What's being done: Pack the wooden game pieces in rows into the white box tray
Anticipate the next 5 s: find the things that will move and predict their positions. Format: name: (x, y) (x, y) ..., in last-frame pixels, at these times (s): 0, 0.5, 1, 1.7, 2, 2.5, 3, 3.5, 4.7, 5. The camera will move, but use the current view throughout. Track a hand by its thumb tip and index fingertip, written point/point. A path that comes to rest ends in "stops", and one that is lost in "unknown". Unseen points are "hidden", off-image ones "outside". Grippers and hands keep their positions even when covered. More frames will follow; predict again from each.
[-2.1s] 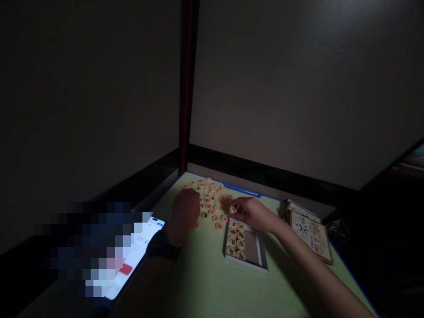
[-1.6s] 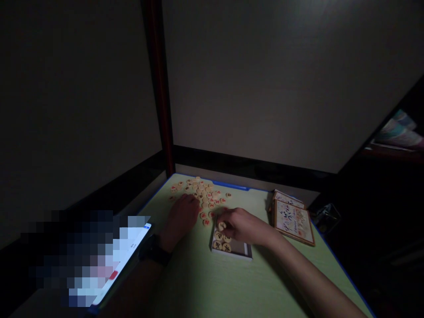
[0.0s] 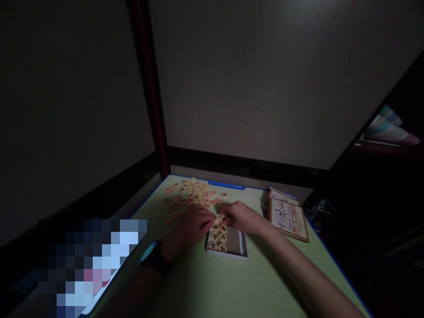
left hand: (213, 222)/(217, 225) (210, 219)/(214, 222) (211, 220)/(213, 223) (212, 221)/(213, 225) (212, 220)/(213, 224) (212, 220)/(213, 222) (213, 220)/(216, 215) (216, 218)/(219, 218) stops
right hand: (228, 221)/(221, 220) (230, 220)/(222, 216) (230, 221)/(226, 217) (230, 221)/(226, 218) (230, 222)/(224, 220) (226, 221)/(225, 223) (226, 220)/(226, 223) (223, 219)/(224, 223) (220, 216)/(224, 222) (220, 215)/(224, 222)

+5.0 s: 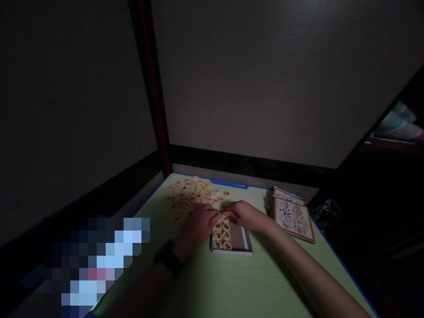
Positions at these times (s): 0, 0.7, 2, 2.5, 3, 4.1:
left hand: (219, 215)/(221, 220) (219, 215)/(221, 220) (208, 217)/(211, 221) (208, 213)/(208, 218) (218, 219)/(223, 217) (221, 220)/(225, 219)
right hand: (223, 215)/(227, 222) (223, 215)/(227, 221) (249, 241)/(228, 251) (244, 238)/(226, 244) (244, 237)/(225, 242) (242, 225)/(225, 219)

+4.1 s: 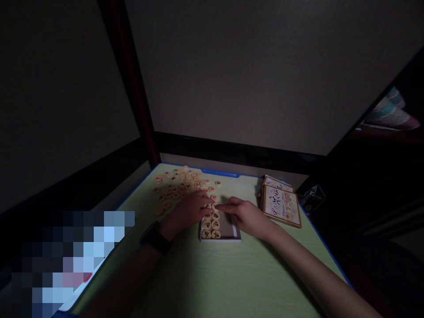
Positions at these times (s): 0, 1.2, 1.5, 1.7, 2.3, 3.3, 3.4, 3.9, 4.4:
left hand: (211, 210)/(215, 209) (214, 203)/(216, 208) (213, 202)/(215, 208) (213, 202)/(216, 208) (211, 209)/(216, 205) (165, 194)/(160, 197) (164, 198)/(162, 198) (160, 203)/(163, 200) (159, 201)/(166, 196)
right hand: (232, 214)/(215, 209) (218, 210)/(214, 206) (220, 208)/(217, 206) (220, 207)/(218, 206) (223, 209)/(215, 206) (229, 198)/(226, 199) stops

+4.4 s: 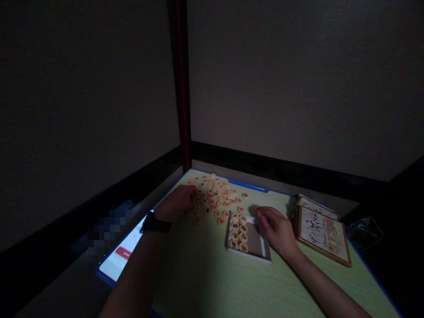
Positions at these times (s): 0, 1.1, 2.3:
round wooden chess piece: (197, 192) (221, 190) (238, 222)
left hand: (190, 203)/(196, 199) (221, 205)/(221, 199) (237, 228)/(235, 227)
right hand: (258, 213)/(254, 214) (260, 210)/(255, 210) (245, 229)/(247, 228)

